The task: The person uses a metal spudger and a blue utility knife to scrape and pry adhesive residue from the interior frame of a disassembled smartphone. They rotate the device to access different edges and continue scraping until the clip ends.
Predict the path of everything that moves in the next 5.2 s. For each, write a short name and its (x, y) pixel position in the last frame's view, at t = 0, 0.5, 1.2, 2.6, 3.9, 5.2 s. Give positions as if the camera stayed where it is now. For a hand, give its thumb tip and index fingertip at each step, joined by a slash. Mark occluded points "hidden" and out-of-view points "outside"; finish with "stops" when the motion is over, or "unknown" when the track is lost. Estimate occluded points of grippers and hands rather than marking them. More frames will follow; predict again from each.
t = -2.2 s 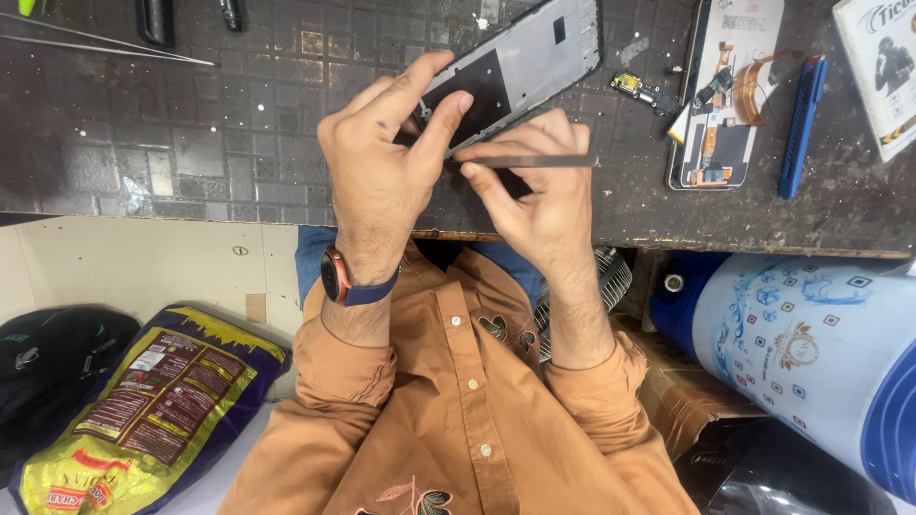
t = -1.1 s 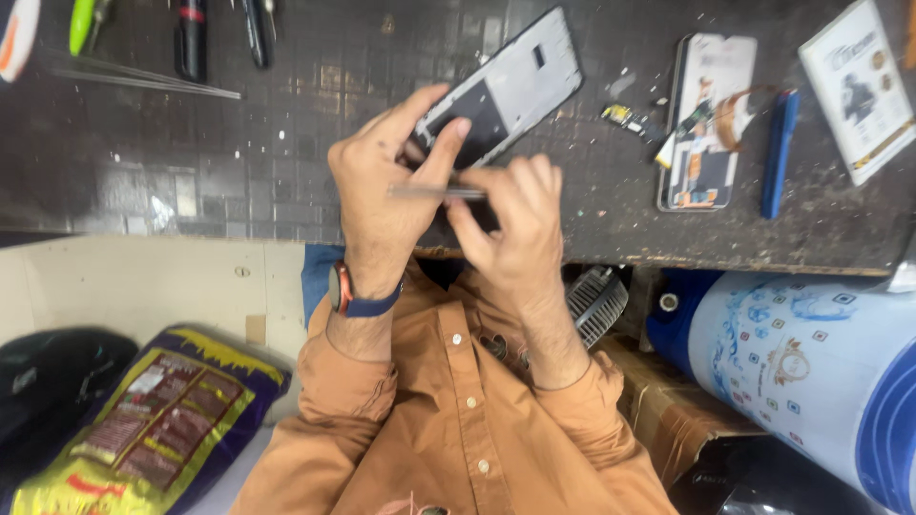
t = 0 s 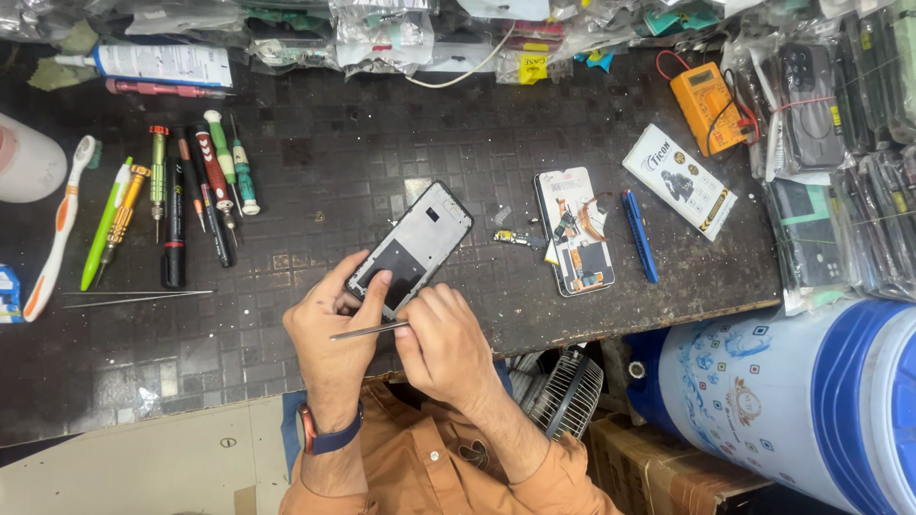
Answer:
grey smartphone frame with black patch: (411, 249) (409, 254) (412, 256) (407, 262) (362, 266) (364, 277)
metal spudger: (375, 329) (381, 324) (380, 322) (476, 295) (492, 290) (461, 305)
left hand: (383, 274)/(362, 251) (382, 278)/(361, 253) (387, 280)/(364, 253) (384, 291)/(363, 260) (403, 307)/(376, 279) (405, 306)/(381, 284)
right hand: (402, 327)/(406, 321) (401, 323)/(411, 320) (396, 324)/(410, 321) (461, 296)/(449, 293) (462, 293)/(465, 284) (452, 301)/(454, 297)

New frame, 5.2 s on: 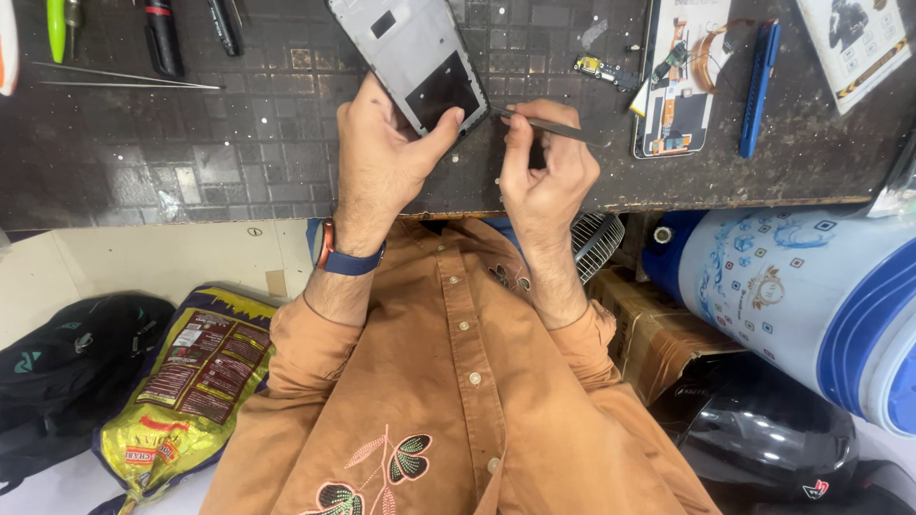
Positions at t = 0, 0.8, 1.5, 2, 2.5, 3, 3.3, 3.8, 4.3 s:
grey smartphone frame with black patch: (408, 50) (419, 51) (481, 70) (464, 71) (478, 102) (479, 99) (479, 98) (474, 97) (468, 106)
metal spudger: (551, 127) (573, 116) (854, 117) (839, 103) stops
blue utility knife: (759, 89) (759, 89) (759, 89) (756, 91) (807, 182) (662, 156) (625, 160) (587, 176) (583, 200)
left hand: (458, 107)/(430, 67) (456, 102)/(425, 57) (463, 99)/(454, 66) (441, 90)/(424, 41) (451, 108)/(456, 58) (444, 104)/(443, 60) (449, 108)/(439, 79) (429, 104)/(408, 84) (440, 172)/(380, 56)
right hand: (521, 114)/(525, 108) (533, 113)/(536, 109) (816, 131)/(818, 139) (755, 144)/(770, 147) (838, 177)/(854, 150) (650, 186)/(707, 101) (631, 199)/(649, 112) (596, 236)/(595, 137) (590, 205)/(574, 186)

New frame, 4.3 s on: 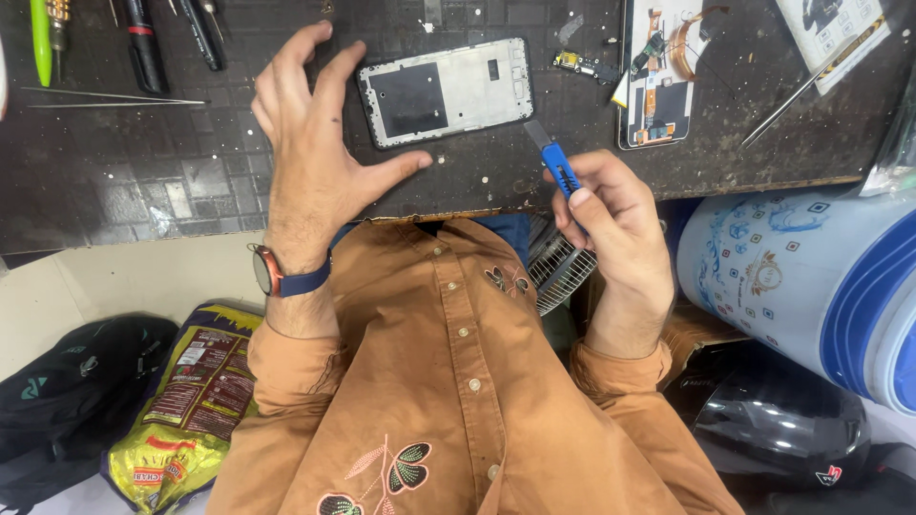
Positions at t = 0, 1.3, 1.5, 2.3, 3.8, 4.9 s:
blue utility knife: (570, 187) (474, 123) (477, 120) (501, 109) stops
left hand: (425, 166)/(359, 52) (398, 128)/(391, 114) (403, 126)/(393, 114) (417, 232)/(388, 230) unknown
right hand: (575, 191)/(559, 174) (458, 140)/(428, 107) (445, 138)/(429, 101) (437, 108)/(423, 87) (428, 112)/(414, 91) (427, 106)/(419, 88)

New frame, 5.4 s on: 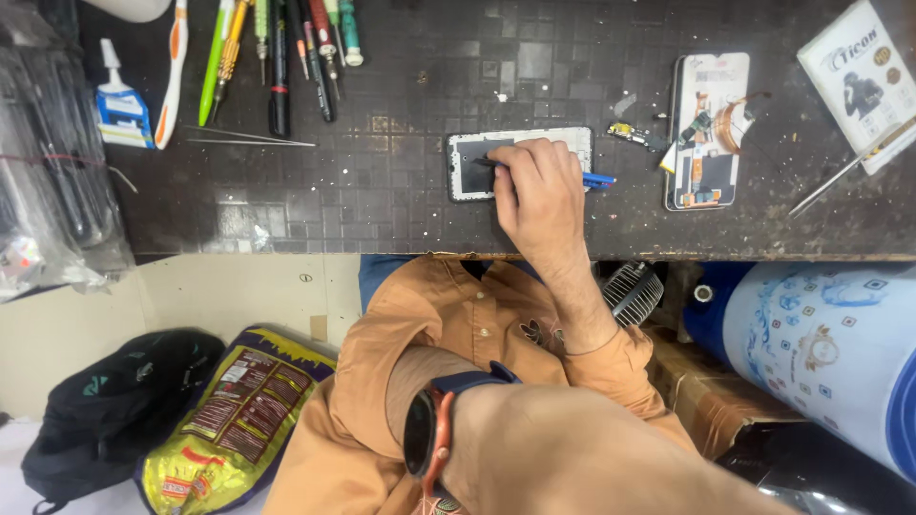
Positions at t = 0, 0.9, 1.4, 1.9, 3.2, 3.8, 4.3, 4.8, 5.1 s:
grey smartphone frame with black patch: (518, 163) (518, 163) (518, 163) (518, 163) (533, 162) stops
blue utility knife: (558, 175) (565, 160) (558, 165) (553, 162) stops
right hand: (500, 171)/(496, 156) (505, 159)/(502, 139) (491, 162)/(496, 150) (486, 149)/(486, 138) (475, 146)/(477, 139) stops

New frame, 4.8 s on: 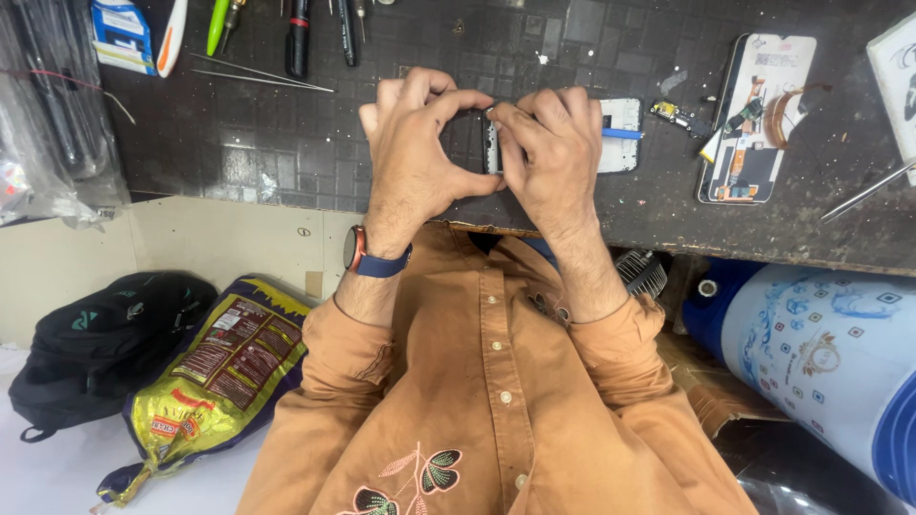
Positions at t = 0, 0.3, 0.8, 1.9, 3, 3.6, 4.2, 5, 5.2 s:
blue utility knife: (578, 129) (581, 131) (579, 130) (586, 158) (584, 157) (586, 159) (586, 159) (587, 172) (578, 178)
right hand: (498, 122)/(496, 109) (499, 118)/(497, 106) (502, 123)/(495, 110) (506, 168)/(501, 156) (505, 172)/(499, 159) (506, 172)/(500, 159) (506, 172)/(499, 159) (511, 162)/(519, 150) (491, 177)/(505, 157)

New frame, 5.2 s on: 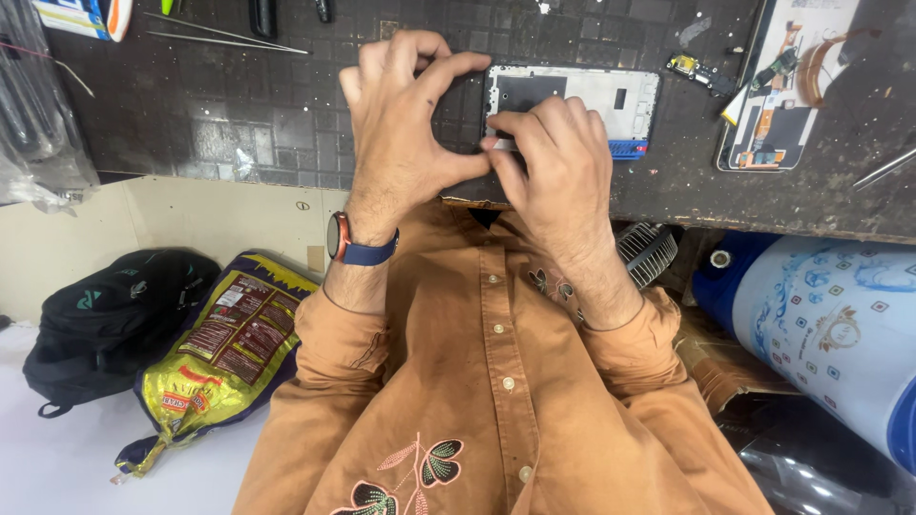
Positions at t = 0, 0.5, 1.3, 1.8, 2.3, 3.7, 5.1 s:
blue utility knife: (581, 146) (575, 156) (578, 157) (576, 163) (606, 164) (586, 113) (591, 113)
left hand: (494, 156)/(483, 61) (491, 162)/(483, 57) (496, 155)/(502, 55) (489, 147)/(503, 58) (498, 145)/(492, 39) (483, 137)/(491, 22) (491, 136)/(508, 32)
right hand: (484, 146)/(500, 123) (479, 144)/(493, 138) (491, 140)/(508, 127) (494, 148)/(508, 141) (531, 150)/(542, 125) (501, 108)/(499, 97) (514, 110)/(511, 101)

